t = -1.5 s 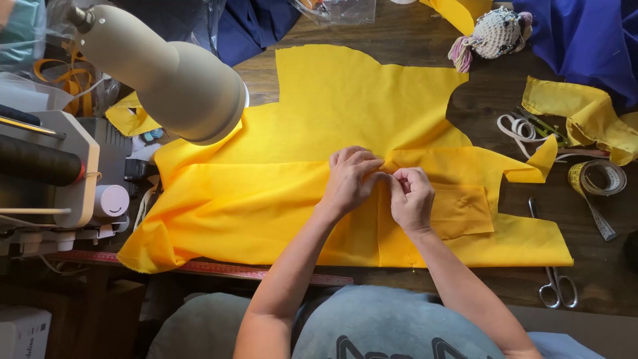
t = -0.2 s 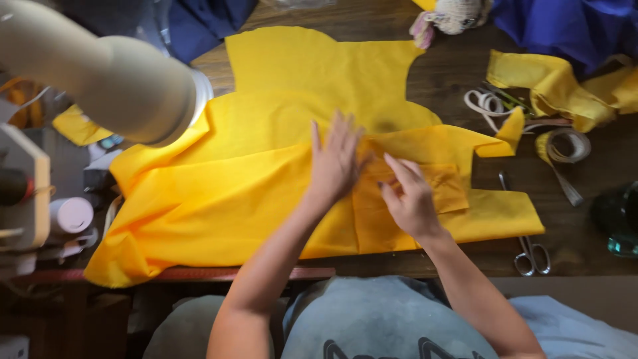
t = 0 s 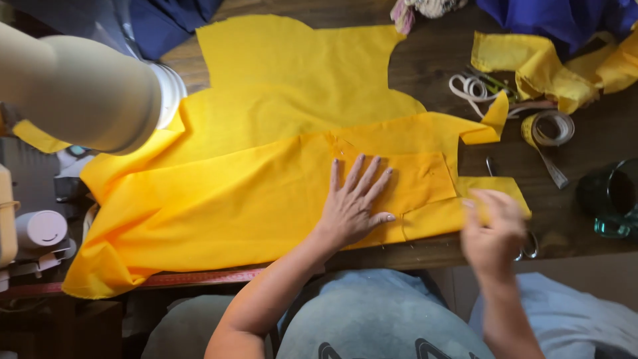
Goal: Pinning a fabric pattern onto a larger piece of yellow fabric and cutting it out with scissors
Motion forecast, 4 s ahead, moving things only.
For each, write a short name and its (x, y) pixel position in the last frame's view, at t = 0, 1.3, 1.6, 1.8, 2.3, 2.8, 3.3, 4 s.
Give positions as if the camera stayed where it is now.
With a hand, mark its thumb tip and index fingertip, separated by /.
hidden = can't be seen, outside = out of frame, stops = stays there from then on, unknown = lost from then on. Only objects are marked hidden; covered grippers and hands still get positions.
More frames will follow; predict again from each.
metal scissors: (508, 207) (432, 291) (417, 280) (414, 271) (413, 267) (412, 265) (413, 273) (411, 262)
left hand: (396, 218)/(391, 170) (399, 276)/(391, 219) (389, 250)/(395, 230) (385, 243)/(395, 232) (393, 240)/(396, 237) (392, 241)/(397, 239) (393, 243)/(396, 239) (392, 247)/(398, 241)
right hand: (472, 200)/(473, 193) (440, 315)/(414, 302) (412, 296)/(407, 289) (407, 292)/(409, 289) (410, 290)/(409, 290) (410, 291)/(409, 293) (405, 296)/(413, 305) (403, 283)/(409, 293)

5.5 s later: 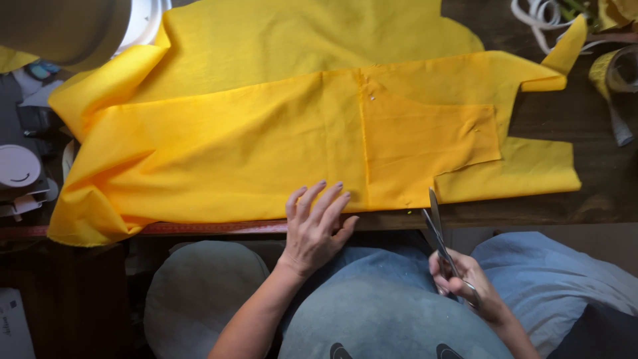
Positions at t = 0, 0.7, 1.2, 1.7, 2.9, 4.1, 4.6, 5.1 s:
metal scissors: (444, 254) (380, 255) (381, 253) (380, 239) (379, 219) (377, 182) (378, 177) (376, 169)
left hand: (355, 214)/(347, 197) (342, 211)/(346, 214) (349, 213)/(353, 217) (348, 217)/(354, 219) (347, 221)/(351, 222) (358, 218)/(359, 219) (350, 199)/(322, 137) (352, 211)/(317, 135)
right hand: (453, 285)/(433, 274) (372, 278)/(367, 269) (367, 276)/(377, 284) (373, 268)/(374, 267) (364, 240)/(370, 251) (366, 194)/(370, 209) (369, 190)/(367, 201) (365, 186)/(366, 197)

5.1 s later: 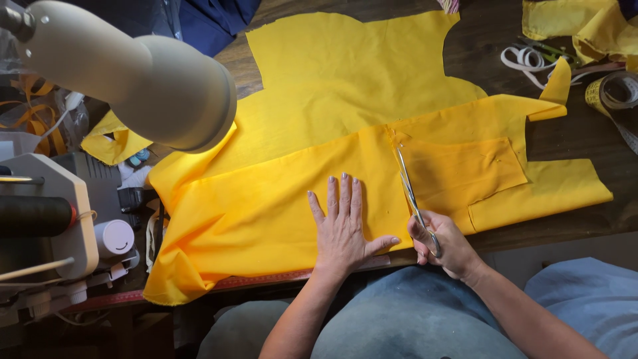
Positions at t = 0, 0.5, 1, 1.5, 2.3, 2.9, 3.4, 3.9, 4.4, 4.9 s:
metal scissors: (414, 204) (413, 199) (410, 185) (406, 174) (401, 162) (401, 158) (484, 230) (491, 267) (470, 254) (465, 269)
left hand: (400, 244)/(358, 181) (399, 245)/(356, 181) (400, 244)/(356, 181) (400, 243)/(356, 180) (400, 245)/(357, 182) (396, 244)/(358, 181) (408, 255)/(395, 191) (433, 230)/(445, 218) (427, 232)/(451, 194) (406, 172)/(421, 104)
right hand: (407, 220)/(408, 232) (404, 219)/(413, 230) (400, 205)/(409, 216) (394, 191)/(404, 203) (390, 178)/(400, 191) (385, 170)/(403, 182) (483, 261)/(487, 274) (494, 301)/(479, 297) (462, 271)/(445, 274) (456, 291)/(441, 290)

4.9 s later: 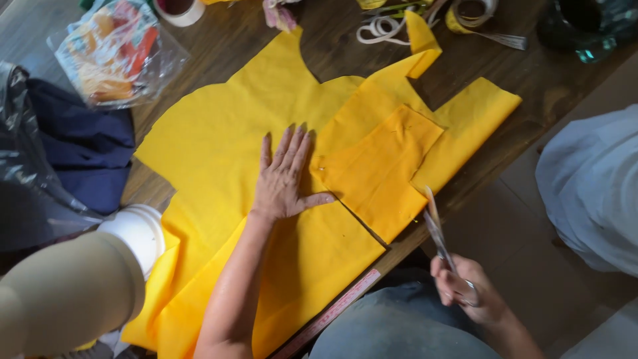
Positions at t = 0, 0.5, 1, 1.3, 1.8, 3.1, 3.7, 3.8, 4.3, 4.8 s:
metal scissors: (442, 244) (441, 236) (422, 228) (413, 216) (404, 210) (411, 267) (413, 266) (414, 269) (408, 271) (396, 241)
large yellow fabric: (279, 199) (279, 199) (270, 191) (270, 189) (261, 238) stops
orange-yellow fabric pattern piece: (377, 172) (377, 172) (376, 155) (378, 157) (355, 218) stops
left hand: (335, 199)/(310, 134) (414, 239)/(404, 190) (376, 203)/(386, 194) (383, 205)/(391, 195) (359, 154)/(363, 119) (377, 246)/(371, 180) stops
right hand: (442, 273)/(434, 274) (437, 257)/(429, 260) (416, 249)/(409, 256) (401, 234)/(391, 245) (387, 221)/(392, 238) (403, 284)/(406, 287) (397, 282)/(407, 287) (397, 282)/(403, 284) (390, 281)/(396, 284) (378, 266)/(384, 259)

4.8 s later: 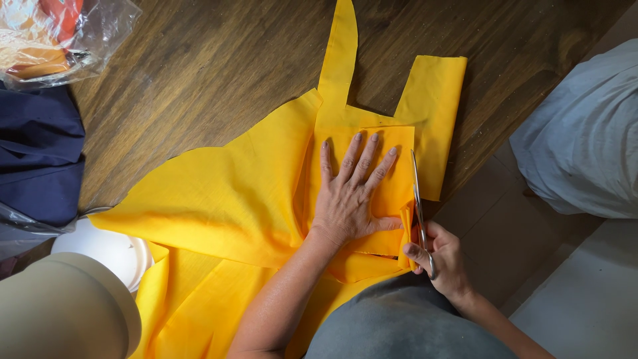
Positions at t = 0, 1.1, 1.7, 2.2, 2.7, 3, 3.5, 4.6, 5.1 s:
metal scissors: (421, 216) (422, 202) (419, 187) (418, 177) (423, 172) (465, 157) (461, 121) (449, 120) (437, 117)
left hand: (407, 228)/(396, 149) (400, 232)/(389, 145) (398, 231)/(387, 144) (394, 231)/(388, 144) (408, 233)/(387, 142) (424, 223)/(393, 148) (443, 167)/(386, 144) (442, 165)/(382, 145) (445, 164)/(374, 148)
right hand: (406, 245)/(407, 237) (405, 227)/(413, 231) (404, 209)/(410, 215) (401, 196)/(406, 205) (408, 196)/(414, 204) (482, 187)/(485, 187) (496, 142)/(500, 137) (479, 141)/(488, 126) (469, 140)/(466, 132)

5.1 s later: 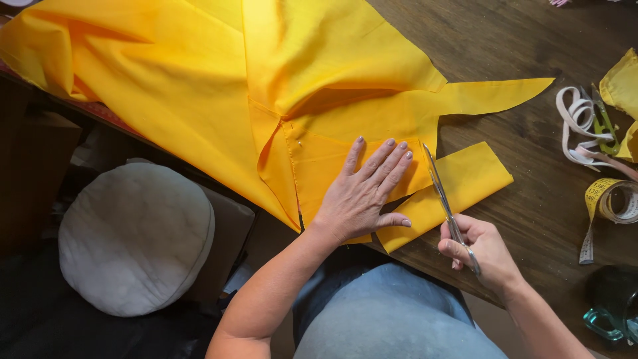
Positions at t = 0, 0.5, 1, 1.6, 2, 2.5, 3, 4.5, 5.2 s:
metal scissors: (448, 211) (447, 213) (442, 203) (440, 191) (442, 193) (438, 178) (514, 220) (474, 255) (454, 235)
orange-yellow fabric pattern piece: (349, 182) (349, 182) (349, 182) (349, 182) (349, 182) (349, 182) (343, 181) (369, 149) (369, 149)
left hand: (414, 227)/(412, 156) (414, 226)/(412, 155) (414, 227)/(410, 154) (413, 229)/(409, 154) (414, 230)/(409, 152) (414, 232)/(410, 152) (345, 174)/(295, 133) (447, 251)/(456, 239) (420, 207)/(419, 191)
right hand: (435, 245)/(439, 242) (432, 246)/(441, 248) (426, 235)/(434, 237) (423, 221)/(432, 222) (425, 224)/(435, 225) (424, 209)/(434, 211) (497, 252)/(518, 250) (480, 292)/(475, 291) (462, 266)/(450, 265)

